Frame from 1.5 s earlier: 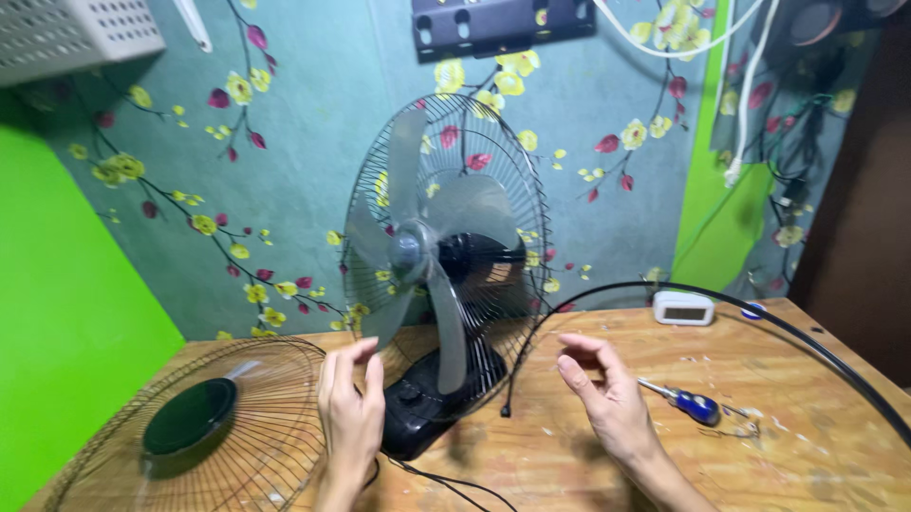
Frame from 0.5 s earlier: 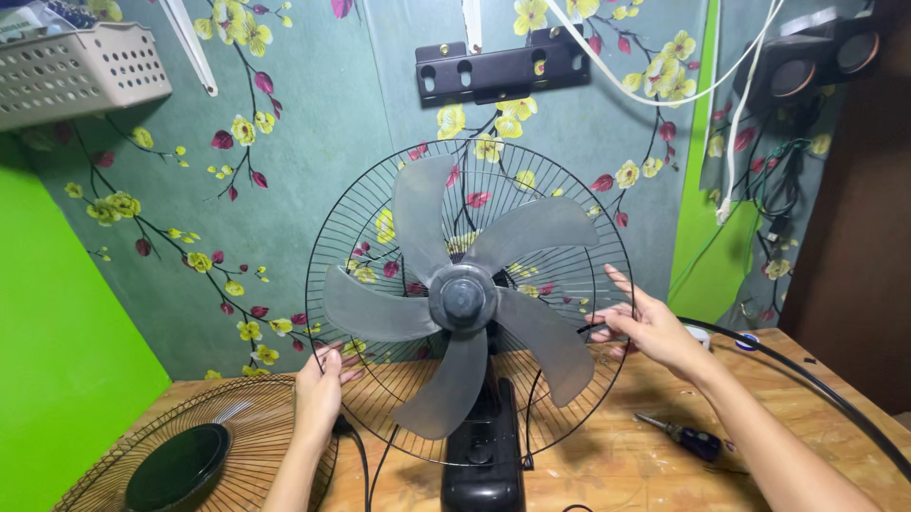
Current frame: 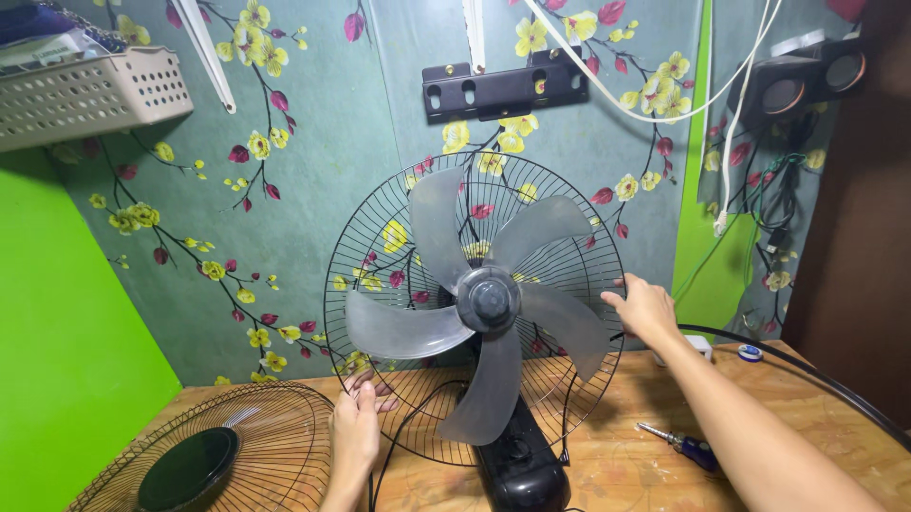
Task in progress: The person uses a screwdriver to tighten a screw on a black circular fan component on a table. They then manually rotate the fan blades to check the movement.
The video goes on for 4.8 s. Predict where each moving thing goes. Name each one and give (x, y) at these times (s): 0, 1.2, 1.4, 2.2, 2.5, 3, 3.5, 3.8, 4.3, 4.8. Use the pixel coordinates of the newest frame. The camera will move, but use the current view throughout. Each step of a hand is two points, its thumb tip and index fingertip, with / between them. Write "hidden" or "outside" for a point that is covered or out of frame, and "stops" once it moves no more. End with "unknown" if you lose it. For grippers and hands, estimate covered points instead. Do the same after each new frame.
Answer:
left hand: (366, 381)/(371, 370) (403, 355)/(411, 355) stops
right hand: (604, 294)/(619, 281) (467, 312)/(489, 291) (470, 316)/(487, 293) (469, 306)/(487, 298) (462, 289)/(488, 285) (476, 317)/(494, 290) (488, 321)/(470, 290) (492, 325)/(467, 302) (482, 323)/(468, 292) (483, 325)/(467, 292)

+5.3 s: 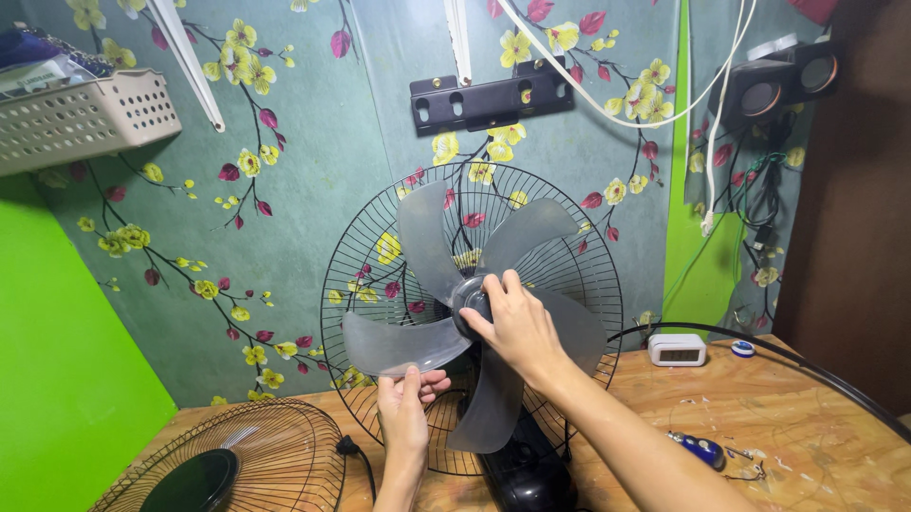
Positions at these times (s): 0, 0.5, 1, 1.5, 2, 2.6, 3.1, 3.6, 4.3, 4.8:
left hand: (411, 368)/(417, 368) (408, 369)/(414, 370) (409, 367)/(416, 370) (408, 368)/(413, 370) (408, 368)/(413, 371) (407, 370)/(413, 371) (408, 367)/(418, 374) (433, 369)/(414, 320) (438, 377)/(419, 326) (439, 379)/(421, 326)
right hand: (461, 312)/(486, 289) (499, 326)/(466, 309) (476, 324)/(480, 290) (481, 333)/(474, 289) (490, 330)/(469, 303) (498, 328)/(468, 318) (480, 331)/(464, 290) (496, 329)/(467, 301) (497, 329)/(465, 318) (471, 325)/(482, 288)

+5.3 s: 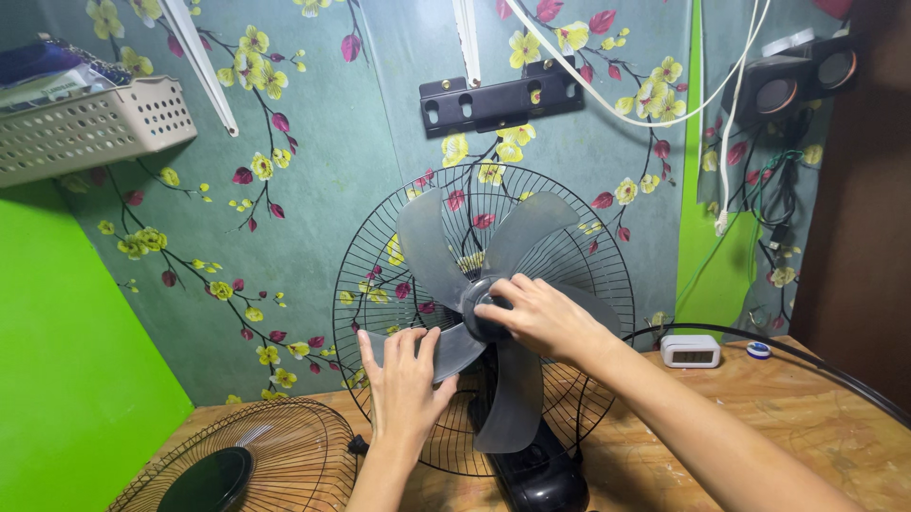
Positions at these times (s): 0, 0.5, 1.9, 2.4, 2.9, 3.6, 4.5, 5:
right hand: (511, 328)/(479, 306) (486, 333)/(492, 289) (482, 324)/(495, 296) (511, 337)/(477, 307) (495, 332)/(503, 294) (510, 331)/(478, 306) (508, 328)/(476, 316) (484, 327)/(515, 289)

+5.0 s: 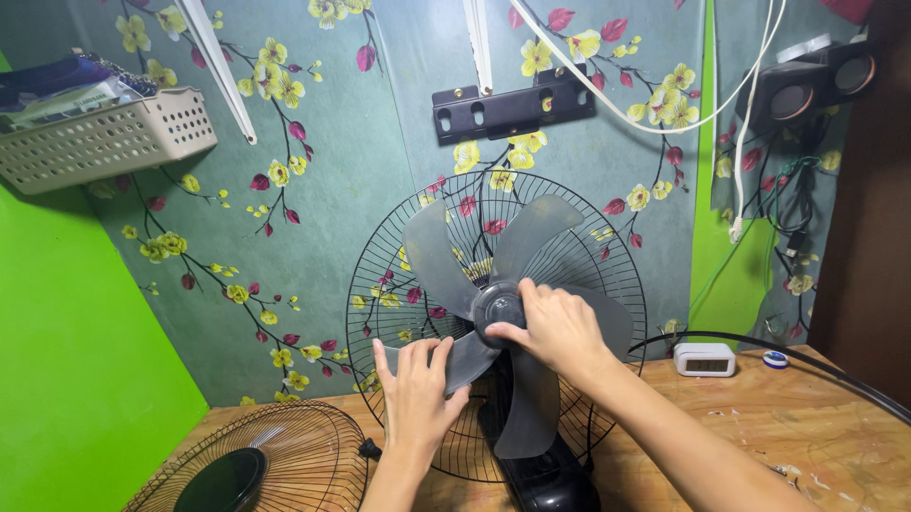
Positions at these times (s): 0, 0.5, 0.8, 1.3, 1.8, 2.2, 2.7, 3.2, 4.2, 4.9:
right hand: (496, 333)/(526, 295) (521, 335)/(492, 309) (493, 337)/(520, 300) (521, 337)/(490, 325) (500, 342)/(539, 317) (521, 336)/(486, 322) (482, 322)/(516, 299) (522, 332)/(487, 318) (519, 331)/(485, 321) (493, 317)/(518, 300)

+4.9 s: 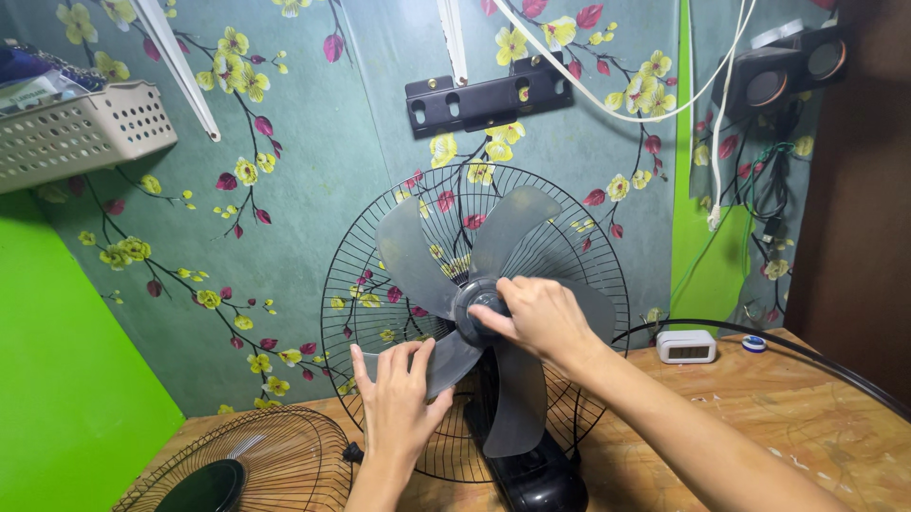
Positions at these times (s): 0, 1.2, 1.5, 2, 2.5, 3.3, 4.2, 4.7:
left hand: (448, 390)/(428, 340) (450, 391)/(430, 339) (483, 376)/(457, 350) (376, 372)/(321, 366) (390, 369)/(388, 376) (442, 397)/(394, 327) outside/(574, 452) outside/(485, 507)
right hand: (478, 316)/(503, 297) (503, 344)/(467, 317) (491, 335)/(490, 298) (486, 332)/(492, 292) (474, 314)/(509, 299) (482, 325)/(501, 293) outside outside

